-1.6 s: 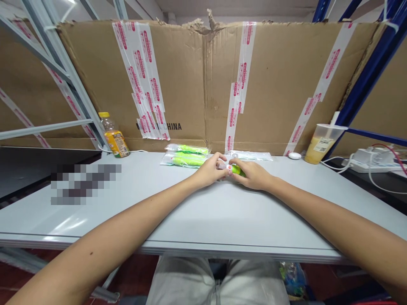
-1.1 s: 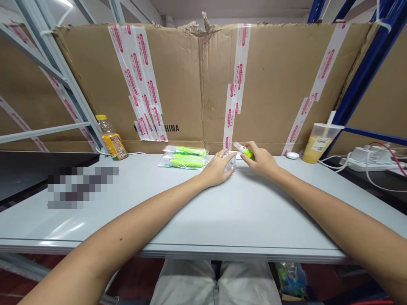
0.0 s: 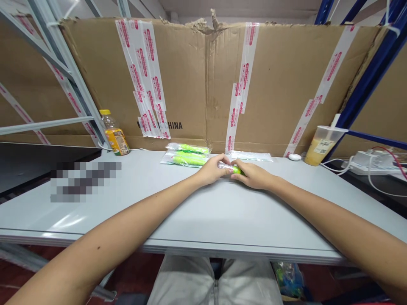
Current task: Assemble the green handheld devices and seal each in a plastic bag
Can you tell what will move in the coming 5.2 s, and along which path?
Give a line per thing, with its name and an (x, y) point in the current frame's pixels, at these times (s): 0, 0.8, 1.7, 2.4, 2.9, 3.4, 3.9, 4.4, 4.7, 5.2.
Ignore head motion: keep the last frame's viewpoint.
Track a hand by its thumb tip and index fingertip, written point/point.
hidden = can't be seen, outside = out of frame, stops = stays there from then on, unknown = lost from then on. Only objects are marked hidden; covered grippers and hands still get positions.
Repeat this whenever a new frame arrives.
green handheld device: (235, 169) (235, 174) (233, 170) (232, 172) (231, 172) (230, 171) (235, 169) (232, 171) (236, 169) (227, 172)
left hand: (235, 170)/(229, 165) (233, 177)/(230, 171) (229, 171)/(229, 167) (229, 173)/(224, 173) (229, 174)/(224, 172) (227, 176)/(224, 172) (224, 170)/(227, 168) (227, 175)/(224, 172) (224, 167)/(226, 167) (223, 181)/(220, 179)
right hand: (232, 176)/(230, 167) (231, 180)/(231, 169) (235, 176)/(229, 166) (234, 177)/(228, 168) (231, 176)/(229, 169) (231, 176)/(231, 172) (231, 173)/(240, 178) (233, 175)/(239, 175) (231, 172)/(239, 178) (231, 173)/(232, 171)

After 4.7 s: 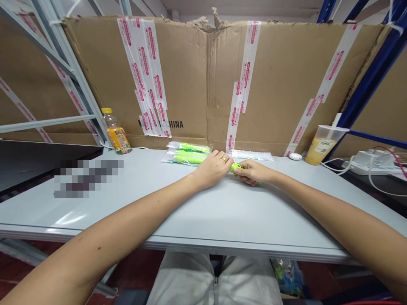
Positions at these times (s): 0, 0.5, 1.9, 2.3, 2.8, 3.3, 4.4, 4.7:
green handheld device: (237, 168) (228, 171) (233, 167) (233, 169) (231, 169) (219, 158) (226, 158) (232, 159)
clear plastic bag: (252, 155) (252, 155) (252, 155) (251, 155) (251, 159) (246, 161) stops
left hand: (225, 166)/(227, 166) (224, 179)/(221, 177) (227, 171)/(225, 164) (230, 179)/(220, 169) (229, 177)/(219, 169) (217, 165)/(211, 158) (219, 167)/(216, 156) (222, 164)/(220, 158)
right hand: (232, 170)/(240, 177) (232, 172)/(233, 170) (234, 168)/(237, 171) (251, 161)/(251, 154) (250, 164)/(250, 156) (249, 168)/(247, 158) (247, 167)/(246, 158) (246, 168)/(246, 161)

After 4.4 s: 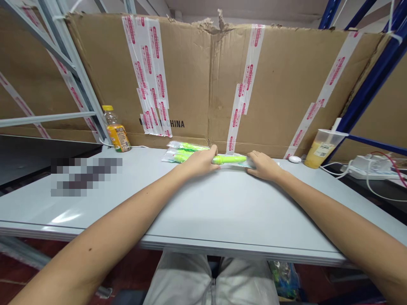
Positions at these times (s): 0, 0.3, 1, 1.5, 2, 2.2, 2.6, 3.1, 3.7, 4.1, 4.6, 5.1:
green handheld device: (226, 159) (232, 160) (236, 161) (238, 162) (240, 164) (241, 165) (242, 164) (243, 164) (245, 167) (237, 188) (230, 197) (230, 195)
small clear plastic cap: hidden (216, 159) (221, 158) (222, 159) (226, 162) (227, 162) (228, 161) (229, 161) (237, 161) (229, 163) stops
clear plastic bag: (247, 163) (248, 163) (248, 163) (248, 164) (248, 166) (247, 167) (248, 166) (248, 166) (252, 168) (241, 192) (231, 205) (231, 202)
left hand: (220, 168)/(217, 157) (222, 165)/(221, 158) (223, 161)/(224, 156) (225, 162)/(222, 157) (223, 163)/(225, 158) (224, 163)/(226, 160) (225, 160)/(226, 158) (226, 161)/(224, 158) (235, 163)/(235, 163) (226, 157)/(229, 156) (228, 161)/(230, 160) (234, 160)/(234, 163)
right hand: (247, 169)/(246, 160) (246, 169)/(246, 162) (245, 169)/(245, 163) (243, 169)/(244, 163) (239, 171)/(243, 164) (237, 172)/(242, 165) (239, 170)/(243, 164) (239, 169)/(243, 164) (235, 168)/(241, 164) (232, 157)/(232, 164) (232, 163)/(230, 165) (233, 161)/(231, 163)

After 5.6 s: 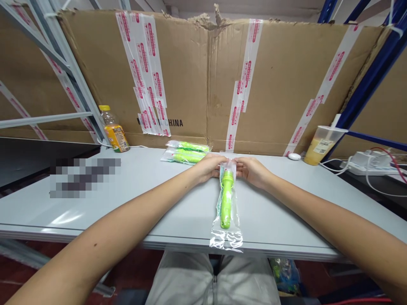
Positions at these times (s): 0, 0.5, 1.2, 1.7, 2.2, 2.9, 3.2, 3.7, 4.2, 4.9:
green handheld device: (226, 197) (230, 198) (235, 195) (236, 193) (236, 194) (236, 193) (238, 194) (235, 195) (236, 196) (236, 200)
clear plastic bag: (226, 203) (231, 204) (236, 199) (238, 198) (238, 199) (239, 200) (240, 201) (236, 201) (238, 202) (238, 206)
left hand: (231, 162)/(231, 163) (231, 162)/(231, 162) (228, 160)/(229, 157) (228, 157)/(229, 154) (224, 160)/(229, 159) (236, 156)/(235, 163) stops
right hand: (233, 161)/(231, 162) (232, 164)/(232, 165) (235, 162)/(233, 158) (238, 158)/(236, 156) (240, 160)/(240, 158) (235, 157)/(237, 159) (234, 157)/(236, 159) (235, 158)/(236, 163) (240, 150)/(229, 160) (236, 159)/(241, 169)

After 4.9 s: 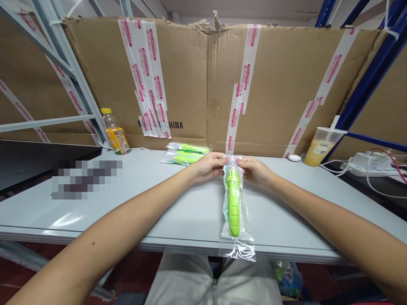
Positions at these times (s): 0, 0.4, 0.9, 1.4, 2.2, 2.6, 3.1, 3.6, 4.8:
green handheld device: (233, 201) (234, 200) (237, 199) (235, 198) (186, 151) (191, 149) stops
clear plastic bag: (235, 208) (237, 206) (240, 206) (237, 203) (187, 151) (192, 150) stops
left hand: (233, 160)/(236, 165) (235, 159)/(238, 165) (233, 158)/(237, 162) (234, 162)/(232, 160) (171, 146)/(165, 148) (195, 150)/(198, 149) (237, 166)/(238, 168) stops
right hand: (235, 161)/(240, 171) (235, 161)/(242, 172) (237, 158)/(245, 170) (233, 158)/(232, 169) (241, 164)/(243, 170) (239, 160)/(240, 165) (247, 158)/(248, 162) (247, 160)/(248, 164) (246, 161)/(247, 165)

